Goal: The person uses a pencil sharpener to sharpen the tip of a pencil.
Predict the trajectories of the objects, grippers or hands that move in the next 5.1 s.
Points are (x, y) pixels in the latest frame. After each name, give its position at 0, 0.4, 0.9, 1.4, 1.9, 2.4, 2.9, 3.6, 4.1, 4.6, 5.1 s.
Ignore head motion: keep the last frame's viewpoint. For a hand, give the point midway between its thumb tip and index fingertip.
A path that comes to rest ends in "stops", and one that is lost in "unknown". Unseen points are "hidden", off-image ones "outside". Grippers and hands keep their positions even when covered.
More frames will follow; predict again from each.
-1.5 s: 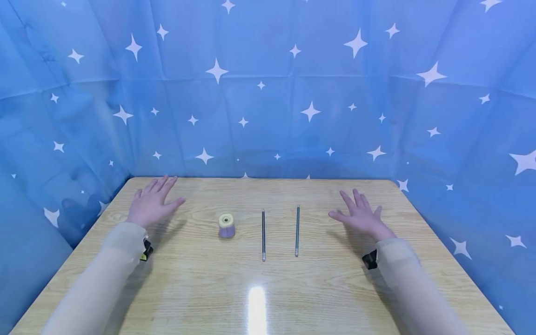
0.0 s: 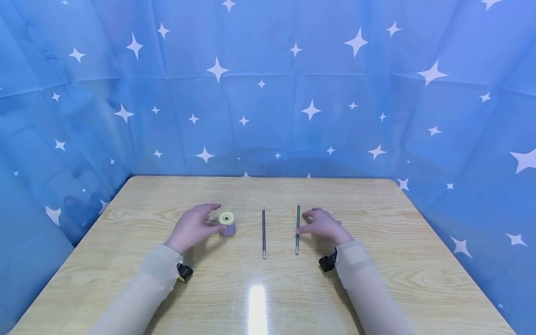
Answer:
purple pencil sharpener with yellow top: (227, 223) (227, 222) (226, 220) (239, 203) (243, 200) (245, 200) (244, 200) (244, 195) (248, 198) (251, 198) (255, 202)
green pencil: (297, 230) (298, 230) (305, 225) (301, 226) (298, 229) (302, 228) (308, 206) (297, 194) (293, 193) (291, 195) (288, 198)
left hand: (229, 216) (234, 222) (236, 223) (247, 204) (249, 200) (252, 201) (252, 201) (252, 196) (256, 197) (259, 199) (263, 202)
right hand: (306, 222) (304, 224) (312, 228) (312, 230) (307, 232) (309, 230) (309, 209) (296, 195) (292, 195) (289, 197) (284, 200)

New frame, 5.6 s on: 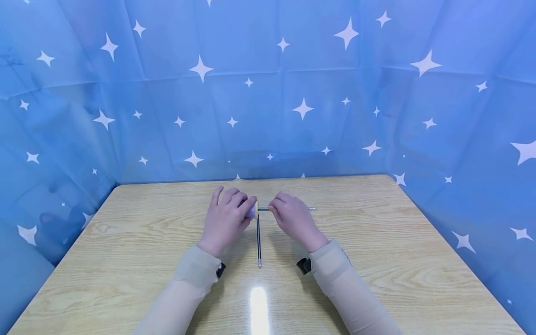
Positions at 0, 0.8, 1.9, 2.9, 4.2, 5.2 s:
purple pencil sharpener with yellow top: (250, 210) (248, 208) (245, 205) (245, 204) (238, 201) (238, 201)
green pencil: (283, 209) (281, 208) (277, 204) (278, 204) (273, 196) (271, 201)
left hand: (258, 209) (257, 207) (253, 203) (253, 202) (247, 202) (245, 198)
right hand: (276, 209) (283, 210) (291, 207) (290, 206) (298, 195) (294, 203)

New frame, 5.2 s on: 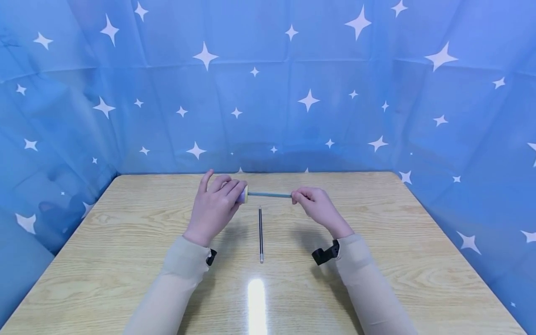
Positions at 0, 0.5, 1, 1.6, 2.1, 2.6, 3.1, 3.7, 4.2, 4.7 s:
right hand: (298, 199) (295, 197) (293, 197) (294, 193) (290, 197) (291, 194) (286, 198) (291, 191) stops

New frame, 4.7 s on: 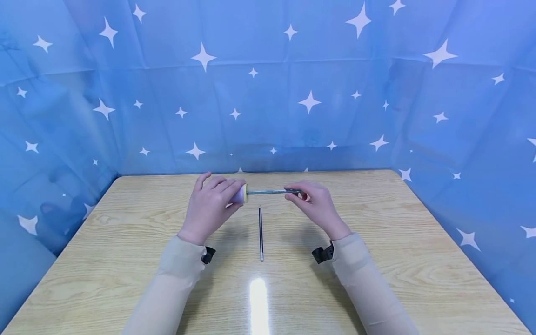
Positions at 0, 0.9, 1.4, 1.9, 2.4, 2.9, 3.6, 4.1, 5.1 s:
purple pencil sharpener with yellow top: (239, 195) (240, 194) (233, 191) (228, 189) (228, 187) (232, 186) (232, 188) (231, 189) (228, 204)
green pencil: (274, 192) (275, 195) (274, 191) (278, 189) (285, 174) (291, 167) (298, 162) (299, 163) (317, 199)
left hand: (248, 194) (248, 192) (242, 191) (239, 189) (239, 186) (243, 187) (244, 187) (243, 189) (240, 203)
right hand: (291, 194) (293, 198) (301, 193) (303, 191) (314, 180) (317, 177) (319, 175) (319, 176) (336, 206)

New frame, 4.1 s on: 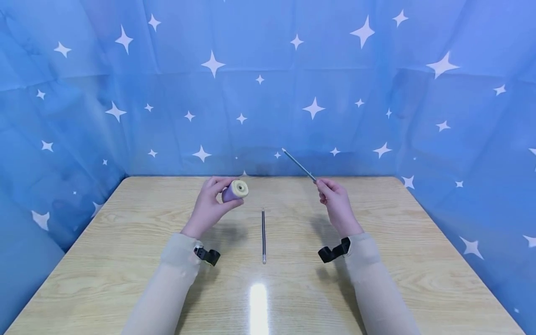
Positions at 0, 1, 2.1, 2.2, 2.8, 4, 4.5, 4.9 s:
purple pencil sharpener with yellow top: (235, 191) (232, 206) (232, 204) (232, 204) (231, 202) (232, 203) stops
green pencil: (302, 167) (319, 203) (318, 212) (317, 213) (322, 215) stops
dark blue pencil: (264, 236) (264, 236) (264, 236) (264, 236) (264, 236) (277, 228) (291, 199) (294, 191)
left hand: (247, 191) (244, 205) (243, 204) (243, 204) (242, 202) (244, 203) stops
right hand: (322, 181) (338, 211) (333, 217) (323, 212) (271, 232) (285, 230) (292, 200) (295, 192)

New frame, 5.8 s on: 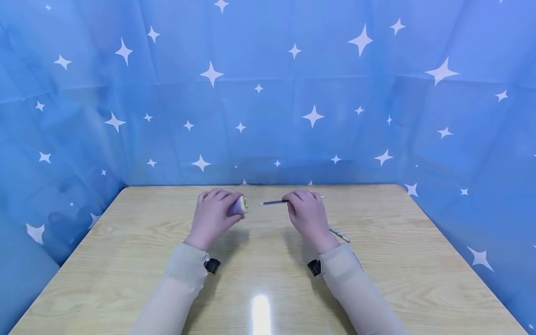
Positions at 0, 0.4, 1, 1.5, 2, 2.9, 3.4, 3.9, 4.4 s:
purple pencil sharpener with yellow top: (238, 206) (245, 208) (249, 212) (250, 212) (248, 212) (252, 213) (264, 220) (241, 209) (239, 207)
dark blue pencil: (291, 200) (289, 201) (282, 207) (282, 209) (281, 211) (282, 215) (293, 221) (273, 207) (272, 206)
left hand: (249, 207) (255, 210) (259, 213) (259, 213) (259, 213) (261, 211) (272, 218) (250, 210) (249, 208)
right hand: (293, 201) (289, 202) (283, 208) (279, 210) (277, 212) (277, 216) (280, 221) (282, 209) (287, 207)

